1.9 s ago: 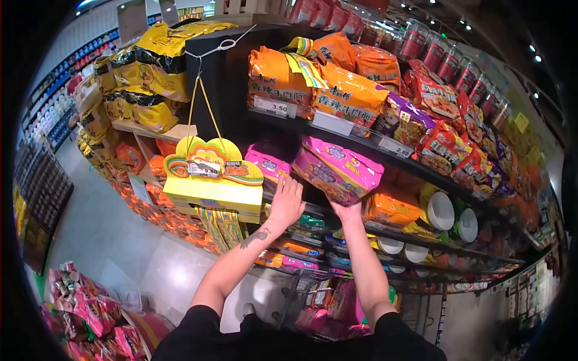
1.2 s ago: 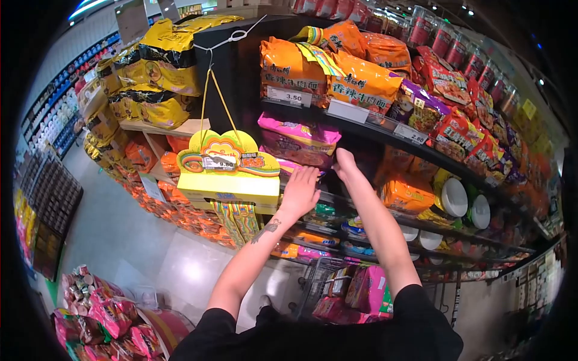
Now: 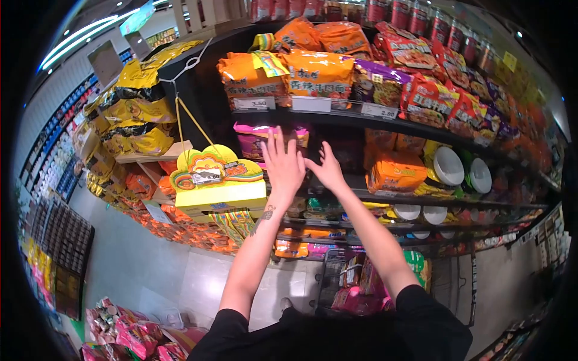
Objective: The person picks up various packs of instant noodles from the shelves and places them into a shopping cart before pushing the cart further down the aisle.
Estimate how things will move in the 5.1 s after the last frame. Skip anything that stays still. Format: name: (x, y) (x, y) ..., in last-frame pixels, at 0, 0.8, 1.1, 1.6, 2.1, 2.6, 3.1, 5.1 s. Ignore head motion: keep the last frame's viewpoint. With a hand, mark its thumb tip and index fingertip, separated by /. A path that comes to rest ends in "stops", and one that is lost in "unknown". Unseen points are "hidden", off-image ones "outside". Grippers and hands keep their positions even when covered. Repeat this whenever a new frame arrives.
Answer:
magenta instant noodle multipack: (372, 275) (390, 270) (386, 270) (381, 281) (374, 228) (343, 165) (343, 171) (349, 176)
left hand: (297, 154)/(292, 137) (384, 278)/(382, 265) (380, 272)/(370, 270) (382, 279)/(379, 279) (371, 244)/(361, 249) (342, 163)/(340, 170) (343, 168)/(338, 171) (403, 318)/(404, 310)
right hand: (306, 160)/(322, 142) (422, 360)/(417, 345) (425, 325)/(428, 321) (393, 299)/(376, 301) (392, 241)/(381, 240) (366, 151)/(365, 156) (366, 155)/(373, 155) (422, 305)/(426, 308)

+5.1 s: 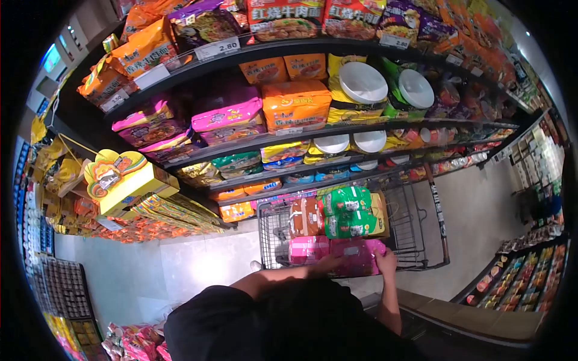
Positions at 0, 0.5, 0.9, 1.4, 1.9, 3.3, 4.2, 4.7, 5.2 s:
magenta instant noodle multipack: (357, 257) (291, 221) (220, 109) (216, 97) (209, 100) (217, 98) (211, 100) stops
left hand: (345, 271)/(348, 260) (263, 229)/(262, 227) (181, 120)/(184, 123) (187, 94)/(174, 92) (184, 113)/(165, 101) (199, 113)/(177, 91) (179, 130)/(168, 107) (172, 130)/(159, 109) (169, 104)/(161, 100)
right hand: (375, 249)/(383, 250) (315, 225)/(318, 207) (257, 87)/(254, 82) (249, 67)/(252, 69) (218, 100)/(224, 88) (250, 115)/(261, 101) (241, 94)/(254, 75) (241, 93)/(256, 70) (201, 92)/(225, 75)

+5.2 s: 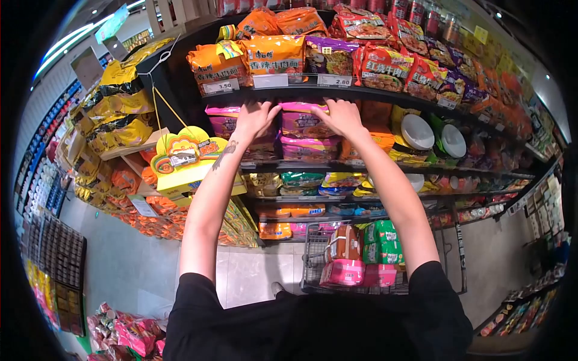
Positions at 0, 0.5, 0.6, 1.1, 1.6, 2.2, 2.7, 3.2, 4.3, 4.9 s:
wire shopping cart: (379, 255) (379, 255) (379, 255) (379, 255) (379, 255) (385, 263) (383, 269) (387, 276) (431, 278) (446, 269)
left hand: (279, 110)/(267, 104) (286, 108)/(272, 105) (284, 109)/(271, 106) (284, 109)/(272, 111) (295, 147)/(296, 134) (316, 244)/(305, 242) (306, 250)/(304, 247) (317, 253)/(317, 254) (380, 260)/(378, 261) (405, 250)/(402, 253)
right hand: (314, 110)/(329, 103) (319, 113)/(336, 110) (326, 115)/(340, 111) (338, 118)/(343, 110) (395, 214)/(401, 206) (412, 291)/(419, 299) (397, 303)/(396, 302) (410, 313)/(406, 311) (453, 310)/(446, 310) (465, 298)/(460, 299)

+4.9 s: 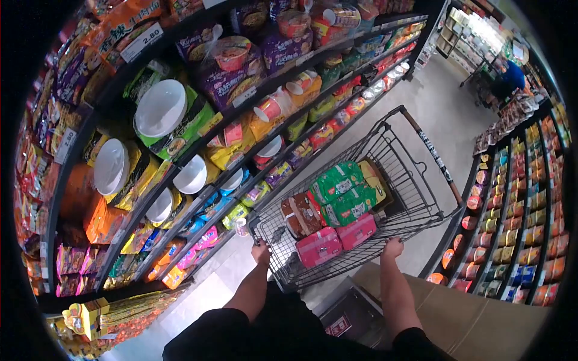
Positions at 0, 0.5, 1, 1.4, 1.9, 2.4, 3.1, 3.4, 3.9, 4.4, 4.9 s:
wire shopping cart: (350, 208) (363, 184) (376, 159) (386, 146) (398, 130) (406, 120) (416, 104) (418, 102) (420, 95) (416, 96) (416, 82)
green instant noodle multipack: (349, 205) (349, 205) (349, 205) (349, 205) (349, 205) (349, 205) (349, 205) (349, 205) (349, 205) (349, 205) (425, 70)
left hand: (261, 238)/(264, 240) (278, 211)/(283, 214) (302, 189)/(302, 186) (324, 166)/(323, 167) (342, 142)/(345, 147) (354, 128)/(357, 131) (378, 104)/(376, 107) (381, 107)/(380, 110) (387, 103)/(387, 106) (388, 94)/(390, 100) (426, 69)/(420, 69)
right hand: (398, 237)/(391, 239) (412, 208)/(407, 211) (421, 176)/(417, 181) (430, 157)/(426, 161) (438, 138)/(437, 143) (445, 124)/(442, 129) (452, 105)/(450, 109) (453, 99)/(452, 102) (453, 89)/(451, 91) (452, 99)/(452, 103) (431, 61)/(431, 60)

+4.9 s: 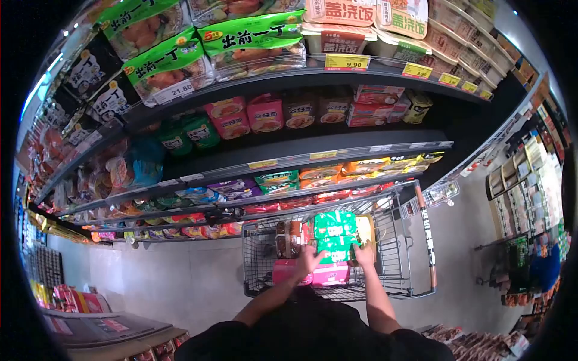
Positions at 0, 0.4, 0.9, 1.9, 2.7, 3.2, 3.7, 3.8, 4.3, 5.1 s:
green instant noodle multipack: (337, 248) (335, 247) (327, 252) (185, 151) (178, 162) stops
green instant noodle multipack: (335, 224) (335, 224) (335, 224) (335, 224) (335, 224) (335, 224) (331, 219) (332, 220) (310, 242) (186, 170)
left hand: (322, 254)/(313, 247) (323, 248)/(313, 245) (308, 248)/(308, 244) (154, 137)/(161, 136) (169, 151)/(172, 143) (201, 184)/(203, 181) (320, 224)/(310, 223) (319, 221)/(315, 222) (316, 240)/(310, 243) (139, 178)/(145, 185)
right hand: (359, 242)/(367, 239) (351, 246)/(355, 252) (350, 251)/(350, 257) (203, 125)/(206, 122) (177, 154)/(188, 152) (242, 209)/(246, 196) (341, 304)/(342, 302) (353, 307)/(352, 305) (341, 269)/(344, 262) (212, 163)/(206, 162)

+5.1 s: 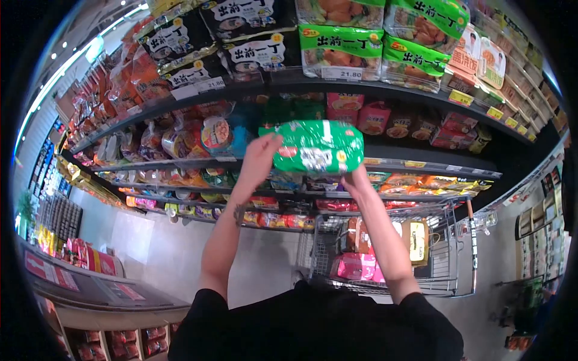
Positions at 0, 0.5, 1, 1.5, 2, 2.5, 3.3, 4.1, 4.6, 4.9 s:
wire shopping cart: (390, 251) (390, 251) (390, 251) (390, 251) (390, 251) (390, 251) (394, 252) (398, 246) stops
green instant noodle multipack: (316, 147) (284, 117) (280, 114) (281, 113) (292, 115) (289, 114) (284, 113) stops
pink instant noodle multipack: (356, 266) (356, 266) (356, 266) (356, 266) (356, 266) (356, 266) (356, 266) (355, 266) (353, 265) (375, 254)
left hand: (279, 139)/(279, 149) (254, 106)/(258, 114) (247, 89)/(251, 86) (250, 112)/(263, 111) (260, 114)/(270, 112) (257, 116)/(264, 114) (336, 267)/(335, 266) (346, 262)/(340, 264) (358, 265)/(352, 264) (367, 247)/(365, 251)
right hand: (349, 147)/(336, 146) (318, 109)/(311, 110) (317, 116)/(315, 121) (318, 115)/(320, 113) (325, 117)/(323, 121) (329, 117)/(327, 123) (350, 286)/(351, 284) (396, 284)/(393, 284) (385, 285)/(388, 283) (395, 260)/(386, 268)

